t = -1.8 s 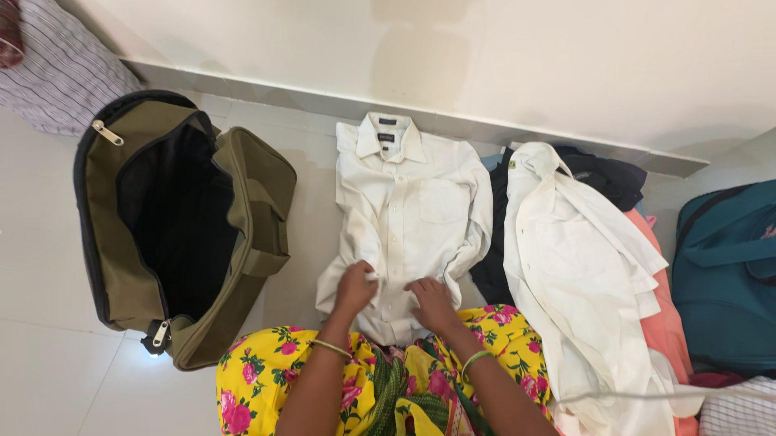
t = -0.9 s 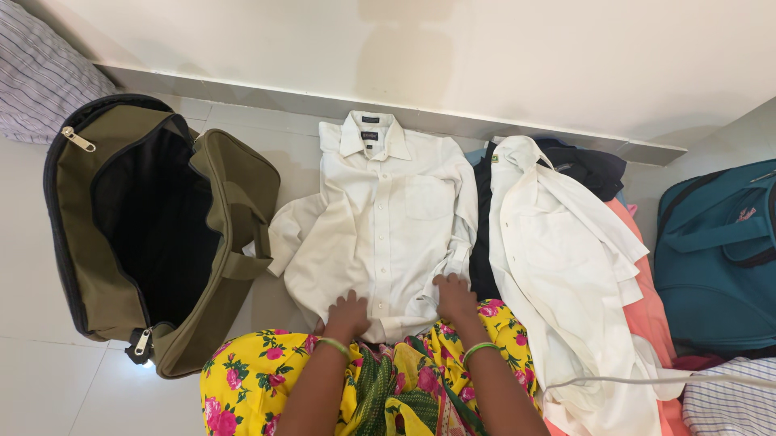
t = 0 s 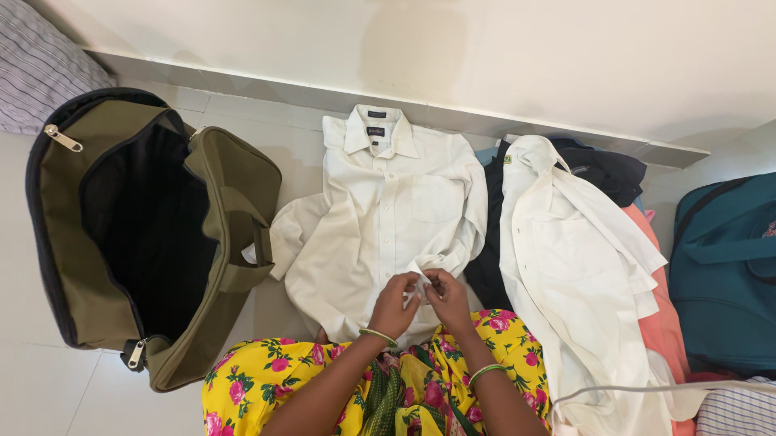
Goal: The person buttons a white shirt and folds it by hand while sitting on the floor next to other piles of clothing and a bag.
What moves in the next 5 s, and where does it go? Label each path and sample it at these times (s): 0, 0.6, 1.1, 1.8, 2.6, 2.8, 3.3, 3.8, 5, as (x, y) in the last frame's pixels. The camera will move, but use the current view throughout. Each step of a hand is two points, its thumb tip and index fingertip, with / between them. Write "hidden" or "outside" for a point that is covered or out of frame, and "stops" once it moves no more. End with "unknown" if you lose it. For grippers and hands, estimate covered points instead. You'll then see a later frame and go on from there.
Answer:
left hand: (420, 296)/(416, 278) (398, 278)/(393, 280) (396, 278)/(393, 274) (400, 283)/(391, 275) (397, 286)/(387, 284) (400, 285)/(387, 280) (406, 289)/(390, 277) (408, 289)/(392, 279) (408, 296)/(405, 286)
right hand: (424, 286)/(421, 276) (419, 286)/(418, 280) (412, 297)/(411, 284) (417, 287)/(421, 279) (419, 292)/(426, 273) stops

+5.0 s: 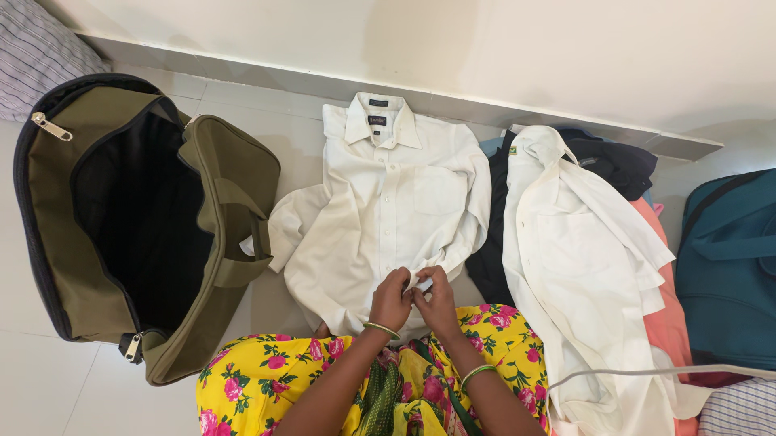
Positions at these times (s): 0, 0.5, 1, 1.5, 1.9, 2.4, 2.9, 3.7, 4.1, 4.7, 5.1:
left hand: (408, 291)/(405, 281) (409, 292)/(404, 281) (410, 293)/(394, 276) (384, 273)/(378, 272) (366, 269)/(363, 266) (383, 312)/(376, 303) (387, 287)/(378, 284) (395, 292)/(392, 292) (398, 293)/(391, 292) (399, 297)/(395, 290) (387, 278)/(381, 278)
right hand: (415, 289)/(421, 274) (417, 289)/(423, 269) (411, 302)/(410, 270) (445, 293)/(438, 259) (484, 284)/(476, 261) (407, 341)/(392, 333) (404, 344)/(394, 346) (398, 298)/(404, 297) (404, 294)/(407, 297) (408, 302)/(401, 297) (403, 321)/(388, 316)

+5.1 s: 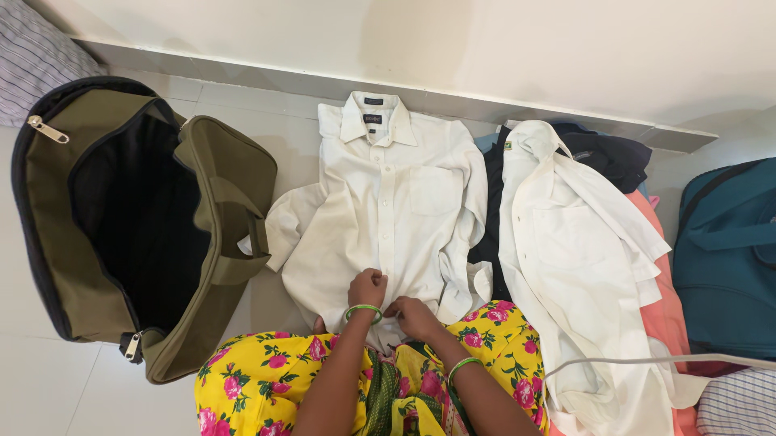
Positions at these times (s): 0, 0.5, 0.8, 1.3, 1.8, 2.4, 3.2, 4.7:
left hand: (386, 276)/(380, 276) (377, 277)/(384, 271) (386, 287)/(392, 275) (389, 309)/(395, 293) (315, 258)/(313, 253) (360, 291)/(367, 273) (338, 272)/(333, 266) (393, 276)/(389, 275)
right hand: (403, 319)/(388, 315) (393, 299)/(393, 288) (390, 318)/(392, 294) (417, 291)/(419, 285) (454, 275)/(453, 265) (416, 308)/(407, 286) (403, 299)/(412, 296) (401, 278)/(405, 279)

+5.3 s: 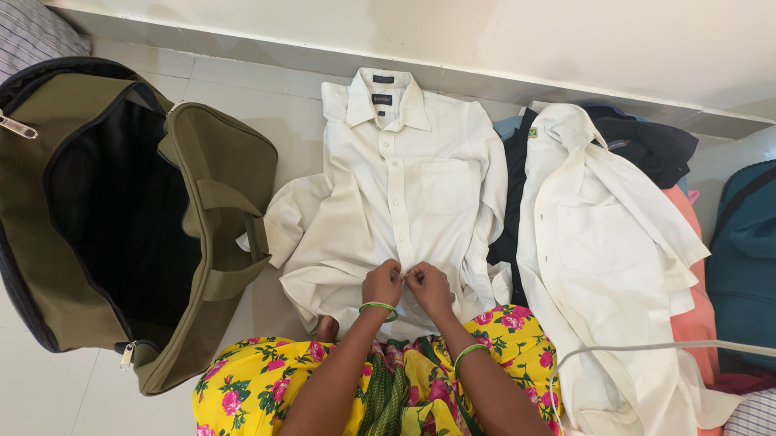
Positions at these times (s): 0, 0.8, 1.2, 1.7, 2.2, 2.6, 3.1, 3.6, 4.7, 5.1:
white long-sleeved shirt with dark collar label: (398, 208) (397, 209) (398, 209) (397, 206) (397, 208) (394, 226) stops
left hand: (401, 277)/(398, 271) (393, 283)/(398, 265) (330, 248)/(329, 242) (380, 239)/(384, 222) (366, 260)/(367, 231) (379, 271)/(374, 259) (397, 264)/(387, 259) (400, 268)/(389, 254) (403, 270)/(392, 257) (405, 270)/(401, 266)
right hand: (408, 276)/(412, 277) (402, 300)/(405, 271) (468, 263)/(465, 254) (425, 253)/(431, 230) (437, 268)/(440, 248) (432, 297)/(439, 269) (413, 307)/(408, 290) (410, 270)/(410, 262) (409, 270)/(413, 268) (406, 271)/(411, 269)

